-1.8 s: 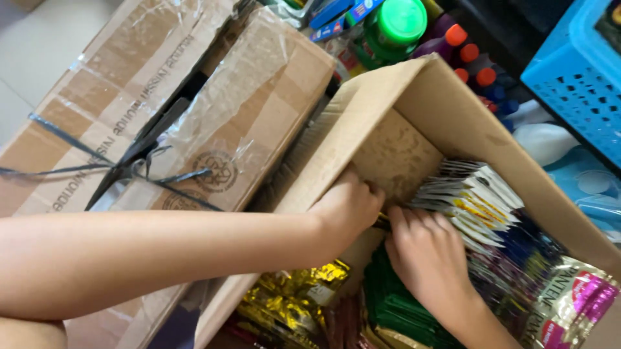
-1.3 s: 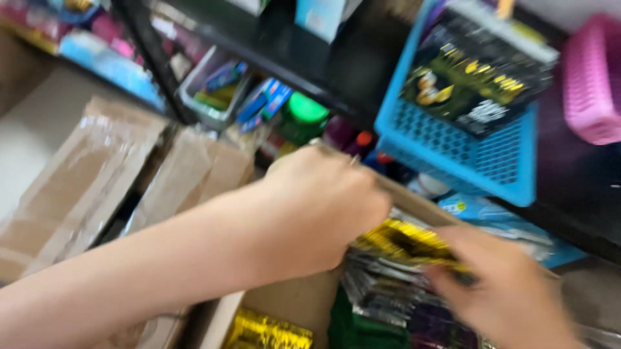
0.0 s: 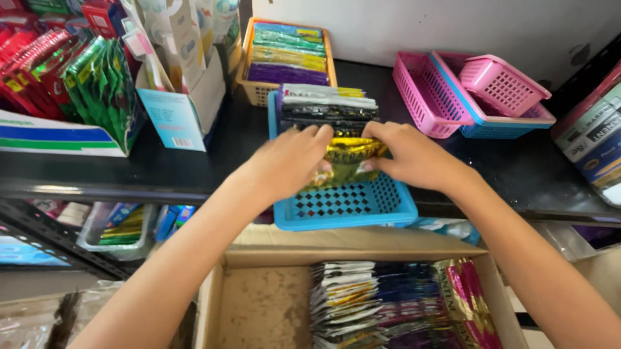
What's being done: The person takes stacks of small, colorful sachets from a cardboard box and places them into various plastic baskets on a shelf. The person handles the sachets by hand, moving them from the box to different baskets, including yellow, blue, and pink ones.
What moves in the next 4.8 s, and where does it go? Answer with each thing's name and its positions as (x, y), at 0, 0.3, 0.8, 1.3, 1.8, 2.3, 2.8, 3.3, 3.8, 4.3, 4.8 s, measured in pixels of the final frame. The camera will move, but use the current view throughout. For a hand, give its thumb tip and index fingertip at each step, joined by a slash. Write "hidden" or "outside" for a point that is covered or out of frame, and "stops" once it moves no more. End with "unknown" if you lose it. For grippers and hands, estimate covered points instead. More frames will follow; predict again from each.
stack of gold sachets: (347, 160) (347, 154) (331, 155) (332, 158) (336, 160) (346, 131) stops
stack of gold sachets: outside outside outside outside outside outside outside outside outside outside (380, 274)
left hand: (328, 166)/(319, 143) (322, 157)/(338, 112) (323, 188)/(326, 90) (291, 194)/(353, 108) (327, 176)/(330, 105) outside outside outside outside outside (291, 337)/(296, 306)
right hand: (362, 169)/(363, 143) (365, 163)/(366, 123) (351, 172)/(347, 97) (365, 189)/(350, 106) (365, 197)/(355, 112) outside/(350, 328) outside outside outside outside (395, 316)/(381, 277)

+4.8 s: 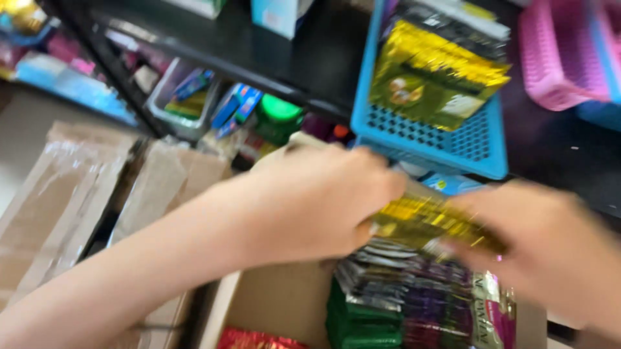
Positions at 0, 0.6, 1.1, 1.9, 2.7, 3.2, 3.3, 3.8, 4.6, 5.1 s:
stack of gold sachets: (427, 223) (454, 94) (453, 108) (423, 116) (437, 93) stops
stack of red sachets: (260, 341) (260, 341) (260, 341) (260, 341) (260, 341) (260, 341) outside outside (298, 263) (491, 130)
left hand: (360, 222)/(370, 200) (433, 92)/(466, 51) (436, 111)/(495, 32) (411, 129)/(480, 22) (474, 202)/(487, 156) outside outside outside (287, 263)/(289, 261) (408, 120)/(410, 113)
right hand: (450, 250)/(448, 212) (489, 110)/(503, 78) (479, 125)/(496, 92) (453, 142)/(491, 42) (498, 174)/(534, 102) outside/(301, 330) outside/(289, 346) outside/(270, 329) (327, 261)/(320, 243) (528, 150)/(518, 126)

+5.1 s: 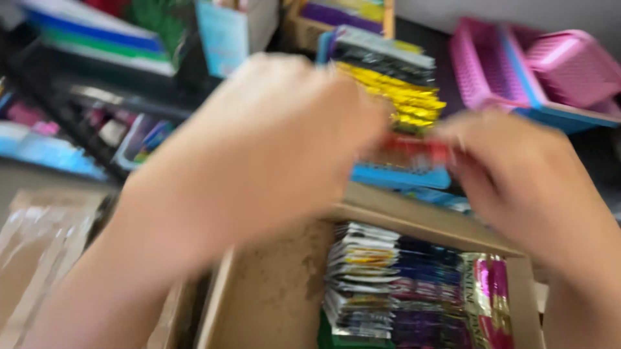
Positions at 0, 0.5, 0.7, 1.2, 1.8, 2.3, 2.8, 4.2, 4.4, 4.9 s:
stack of red sachets: (408, 153) (403, 131) (414, 128) (424, 121) (425, 129) (430, 121) (491, 106) outside stops
blue perforated plastic basket: (388, 131) (388, 131) (388, 131) (388, 131) (388, 131) (380, 126) (452, 114) outside outside outside
small pink plastic basket: (574, 68) (574, 68) (574, 68) (574, 68) (574, 68) (574, 68) (574, 68) (574, 68) (590, 50) (515, 63)
left hand: (338, 153)/(338, 147) (357, 125)/(376, 100) (376, 132)/(405, 76) (384, 132)/(400, 33) (364, 140)/(414, 56) (387, 151)/(344, 65) (450, 159)/(426, 51) (430, 48)/(449, 2) (434, 42)/outside (450, 110)/(454, 4)
right hand: (453, 159)/(439, 141) (422, 138)/(414, 113) (420, 147)/(420, 118) (424, 141)/(452, 54) (423, 169)/(430, 69) (459, 171)/(457, 119) (509, 165)/(503, 123) (474, 51)/outside (591, 58)/outside (525, 133)/(524, 118)

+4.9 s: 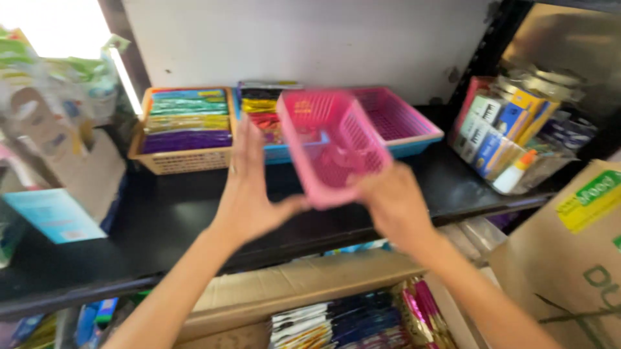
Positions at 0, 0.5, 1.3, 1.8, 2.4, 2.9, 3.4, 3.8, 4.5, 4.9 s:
small pink plastic basket: (333, 145) (278, 191) (264, 185) (304, 212) stops
left hand: (302, 199)/(255, 127) (272, 244)/(260, 228) (261, 238)/(249, 228) (268, 250)/(250, 190) (313, 316)/(314, 304) (276, 343)/(290, 326) outside/(263, 316) (275, 342)/(294, 321) outside/(290, 311) (279, 338)/(292, 318)
right hand: (366, 196)/(355, 189) (307, 239)/(288, 215) (303, 229)/(303, 214) (310, 237)/(309, 198) (339, 287)/(336, 278) (316, 322)/(306, 309) (322, 326)/(309, 304) (315, 321)/(309, 310) (313, 329)/(311, 312) (322, 316)/(317, 310)

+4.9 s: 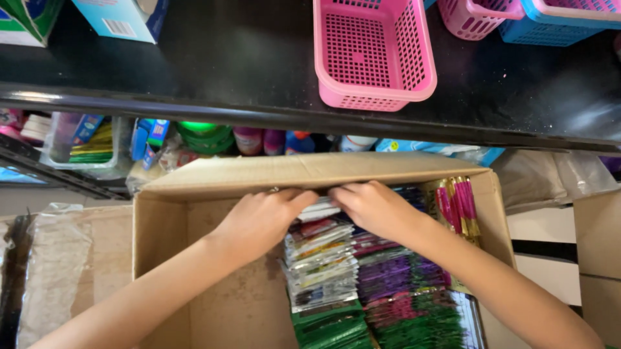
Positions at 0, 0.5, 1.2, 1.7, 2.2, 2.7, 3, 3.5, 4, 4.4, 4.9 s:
stack of white and orange sachets: (318, 209) (318, 197) (316, 207) (313, 204) (314, 202) (312, 211) (317, 212) (324, 215) (390, 5) outside outside
left hand: (288, 215)/(307, 199) (303, 238)/(309, 204) (300, 225)/(296, 211) (302, 227)/(296, 217) (304, 236)/(299, 216) (283, 222)/(299, 187) (286, 222)/(301, 195) (286, 216)/(308, 189) (337, 5)/outside outside (324, 43)/outside
right hand: (340, 207)/(336, 199) (349, 207)/(333, 197) (333, 233)/(331, 199) (332, 237)/(332, 199) (332, 213)/(333, 199) (335, 210)/(326, 195) (339, 221)/(320, 195) (342, 226)/(327, 190) (417, 33)/outside (374, 5)/outside (384, 6)/outside

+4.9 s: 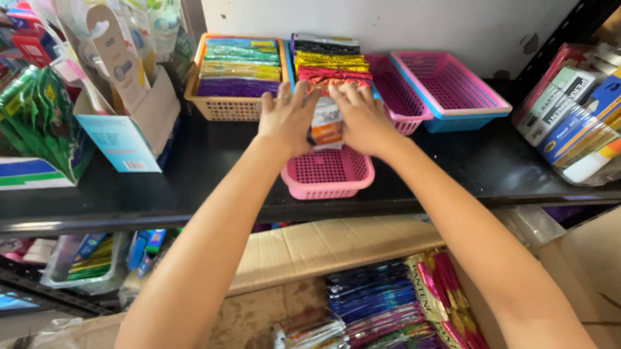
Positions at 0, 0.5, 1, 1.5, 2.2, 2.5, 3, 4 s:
stack of white and yellow sachets: (310, 332) (310, 332) (310, 332) (310, 332) (310, 332) (310, 332) (310, 332) (324, 306)
left hand: (310, 154)/(318, 88) (306, 141)/(312, 88) (312, 145)/(319, 86) (321, 150)/(320, 78) (322, 121)/(321, 79) (337, 131)/(331, 128) (332, 335)/(322, 314) (310, 319)/(317, 307)
right hand: (347, 125)/(334, 87) (335, 143)/(332, 83) (334, 151)/(329, 87) (328, 151)/(335, 82) (344, 141)/(344, 78) (358, 137)/(357, 88) (369, 315)/(355, 294) (342, 313)/(347, 305)

